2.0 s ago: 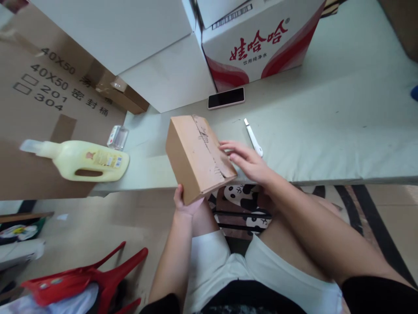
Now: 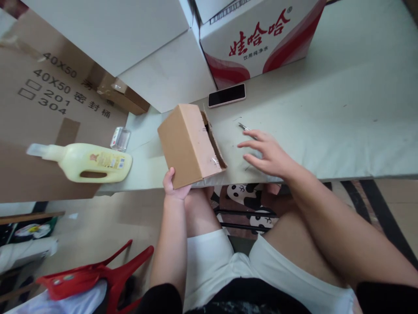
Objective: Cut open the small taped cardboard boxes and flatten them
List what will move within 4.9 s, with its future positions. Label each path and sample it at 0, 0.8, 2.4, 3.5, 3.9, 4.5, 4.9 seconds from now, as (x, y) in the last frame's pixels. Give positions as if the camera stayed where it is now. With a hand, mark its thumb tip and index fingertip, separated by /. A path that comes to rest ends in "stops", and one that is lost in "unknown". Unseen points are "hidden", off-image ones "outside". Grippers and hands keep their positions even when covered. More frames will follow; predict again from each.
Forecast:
small brown cardboard box: (191, 145) (212, 140) (214, 176) (327, 75) outside hidden hidden
left hand: (174, 167)/(181, 158) (164, 162)/(184, 159) (172, 167)/(175, 168) (199, 160)/(198, 154) (204, 163)/(205, 156) (190, 139)/(194, 140) (158, 139)/(161, 140)
right hand: (244, 157)/(237, 150) (232, 170)/(230, 138) (249, 146)/(253, 156) (339, 133)/(353, 136) outside (253, 117)/(251, 115) (154, 128)/(155, 128)

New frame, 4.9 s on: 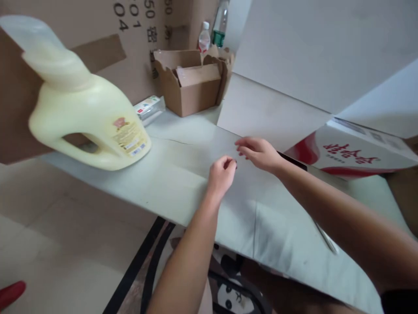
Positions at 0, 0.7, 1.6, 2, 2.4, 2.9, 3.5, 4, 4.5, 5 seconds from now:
small brown cardboard box: (189, 85) (200, 96) (261, 204) (257, 180) (253, 154) (248, 141) (252, 140) (249, 144) (285, 187) (289, 178)
white utility knife: (326, 237) (326, 237) (326, 237) (326, 237) (326, 237) (321, 215) (320, 214) (352, 221) (380, 233) (406, 264)
left hand: (234, 162)/(236, 165) (186, 154)/(187, 156) (275, 173)/(276, 161) unknown
right hand: (240, 149)/(234, 146) (204, 112)/(201, 106) (358, 247)/(339, 225) (328, 226)/(301, 210) (340, 238)/(334, 209) (318, 217)/(315, 219) (320, 218)/(302, 211) (337, 225)/(327, 217) (349, 237)/(352, 222) (368, 245)/(355, 245)

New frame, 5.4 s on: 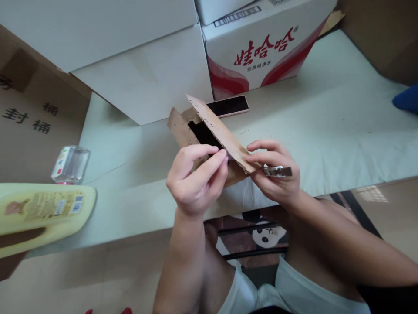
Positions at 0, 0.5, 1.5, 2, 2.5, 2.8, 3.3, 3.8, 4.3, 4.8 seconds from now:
small brown cardboard box: (210, 140) (201, 149) (208, 145) (206, 145) (205, 145) (205, 145) (205, 148) (209, 146) stops
white utility knife: (276, 171) (270, 167) (343, 138) (282, 199) (270, 211) (265, 214) (306, 226) (282, 216) (283, 220) (280, 217)
left hand: (222, 158)/(228, 157) (217, 171)/(220, 178) (224, 176)/(230, 172) (223, 177)/(227, 176) (223, 177)/(227, 176) (224, 177)/(227, 176) (220, 179)/(223, 179) (223, 177)/(225, 180) stops
right hand: (250, 168)/(244, 163) (251, 165)/(239, 160) (294, 164)/(280, 157) (251, 181)/(246, 179) (244, 186)/(238, 189) (243, 186)/(241, 194) (262, 195)/(256, 198) (248, 185)/(245, 195) (249, 189)/(250, 203) (254, 190)/(251, 202)

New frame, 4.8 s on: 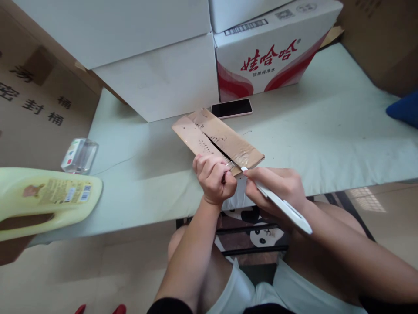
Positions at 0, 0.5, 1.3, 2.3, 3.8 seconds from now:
white utility knife: (280, 202) (294, 182) (296, 172) (325, 199) (276, 145)
left hand: (227, 172)/(230, 175) (232, 165)/(231, 157) (225, 162)/(230, 165) (226, 164)/(232, 170) (225, 168)/(234, 170)
right hand: (257, 181)/(254, 191) (262, 169)/(258, 166) (255, 156)/(259, 170) (279, 172)/(279, 191) (233, 143)/(254, 156)

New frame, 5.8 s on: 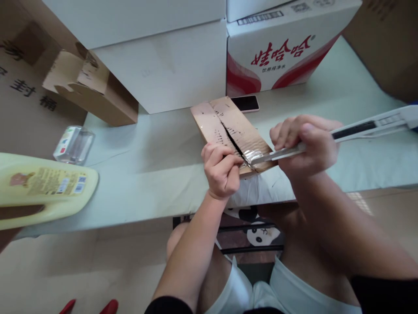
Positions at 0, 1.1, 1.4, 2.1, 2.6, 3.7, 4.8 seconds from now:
small brown cardboard box: (232, 135) (218, 130) (212, 132) (217, 134) (216, 134) (218, 134) (222, 134)
white utility knife: (343, 134) (285, 163) (281, 164) (275, 169) (275, 169) (273, 170) (258, 158)
left hand: (234, 161)/(242, 165) (190, 150)/(180, 141) (175, 151)/(172, 138) (174, 148)/(163, 145) (189, 150)/(182, 149) (205, 153)/(207, 144) (215, 161)/(206, 142)
right hand: (303, 119)/(290, 146) (258, 155)/(257, 155) (257, 155)/(257, 156) (253, 158)/(252, 159) (253, 160)/(252, 160) (253, 161)/(251, 161) (263, 160)/(252, 152)

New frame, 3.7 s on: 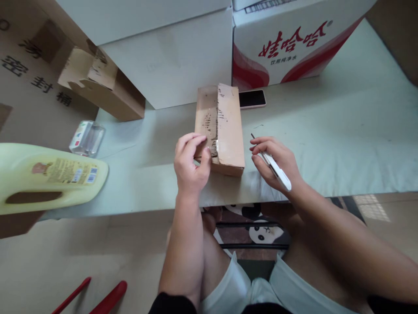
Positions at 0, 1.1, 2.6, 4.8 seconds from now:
small brown cardboard box: (220, 129) (225, 129) (245, 120) hidden
white utility knife: (274, 167) (261, 155) (252, 164) (252, 164)
left hand: (206, 148)/(208, 140) (216, 156)/(208, 137) (188, 143)/(200, 121) (231, 149)/(233, 154)
right hand: (255, 158)/(253, 158) (267, 158)/(257, 149) unknown

